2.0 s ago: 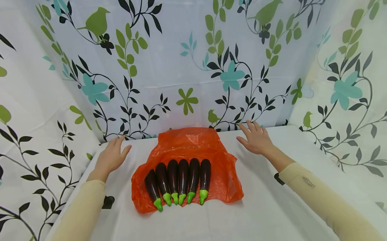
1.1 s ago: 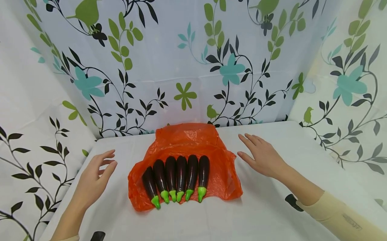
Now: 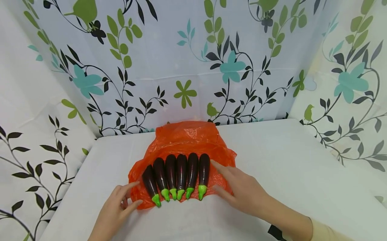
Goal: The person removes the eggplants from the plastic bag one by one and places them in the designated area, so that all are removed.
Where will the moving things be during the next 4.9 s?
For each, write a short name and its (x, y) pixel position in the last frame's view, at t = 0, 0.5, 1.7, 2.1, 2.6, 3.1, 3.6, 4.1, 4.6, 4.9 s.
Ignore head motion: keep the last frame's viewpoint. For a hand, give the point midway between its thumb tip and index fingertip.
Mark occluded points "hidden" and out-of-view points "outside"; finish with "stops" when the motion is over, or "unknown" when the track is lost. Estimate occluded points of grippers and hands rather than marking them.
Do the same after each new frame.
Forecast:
dark purple eggplant with green stem: (204, 175) (204, 175) (204, 175) (204, 175) (203, 175) (205, 175) (208, 172) (208, 178) (241, 130) (248, 131)
right hand: (207, 174) (199, 178) (196, 176) (198, 173) (197, 173) (196, 174) (199, 171) (202, 186) (235, 135) (242, 131)

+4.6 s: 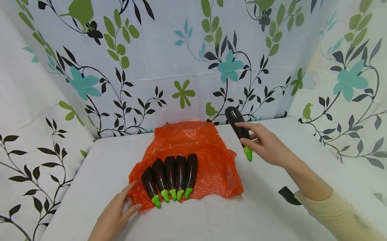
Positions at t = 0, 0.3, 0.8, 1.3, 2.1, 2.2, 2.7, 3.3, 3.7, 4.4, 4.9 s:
dark purple eggplant with green stem: (239, 129) (247, 130) (245, 139) (242, 141) stops
right hand: (234, 134) (241, 131) (238, 139) (235, 141) (237, 136) (238, 134) (235, 130) (223, 139) (210, 157) (192, 175) (190, 173)

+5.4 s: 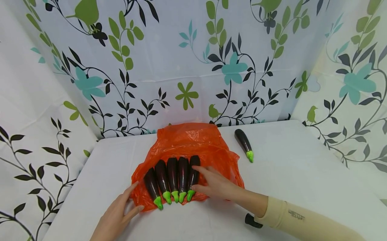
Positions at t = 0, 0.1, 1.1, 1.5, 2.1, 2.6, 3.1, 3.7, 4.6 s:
dark purple eggplant with green stem: (193, 177) (193, 177) (196, 178) (199, 176) (200, 179) (202, 175) (234, 127) (254, 128) (255, 142)
right hand: (189, 176) (188, 178) (188, 183) (193, 181) (194, 186) (200, 184) (231, 135) (249, 131) (249, 142)

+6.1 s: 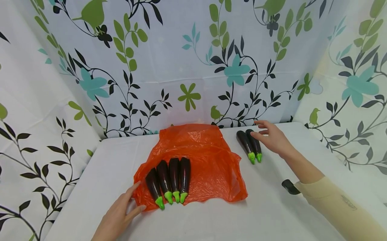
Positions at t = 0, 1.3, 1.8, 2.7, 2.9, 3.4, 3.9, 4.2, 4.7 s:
right hand: (249, 128) (205, 161) (197, 169) (186, 177) (184, 177) (181, 180) (180, 183) stops

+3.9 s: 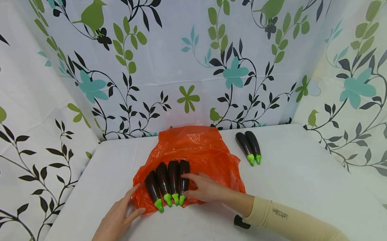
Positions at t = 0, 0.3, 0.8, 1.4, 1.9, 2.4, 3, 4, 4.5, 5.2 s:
dark purple eggplant with green stem: (184, 181) (184, 181) (186, 180) (193, 180) (193, 183) (209, 156) (250, 123) (264, 142) stops
right hand: (179, 185) (177, 185) (178, 185) (187, 186) (190, 194) (207, 168) (246, 126) (259, 143) stops

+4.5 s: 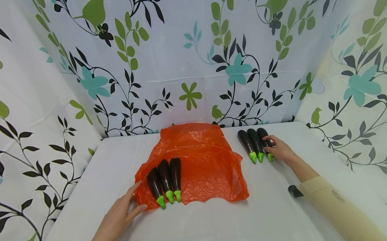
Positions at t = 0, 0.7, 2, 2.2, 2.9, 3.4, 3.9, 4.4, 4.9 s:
right hand: (260, 143) (261, 141) (237, 129) (227, 138) (198, 167) (188, 173) (179, 176) (174, 178) (169, 183)

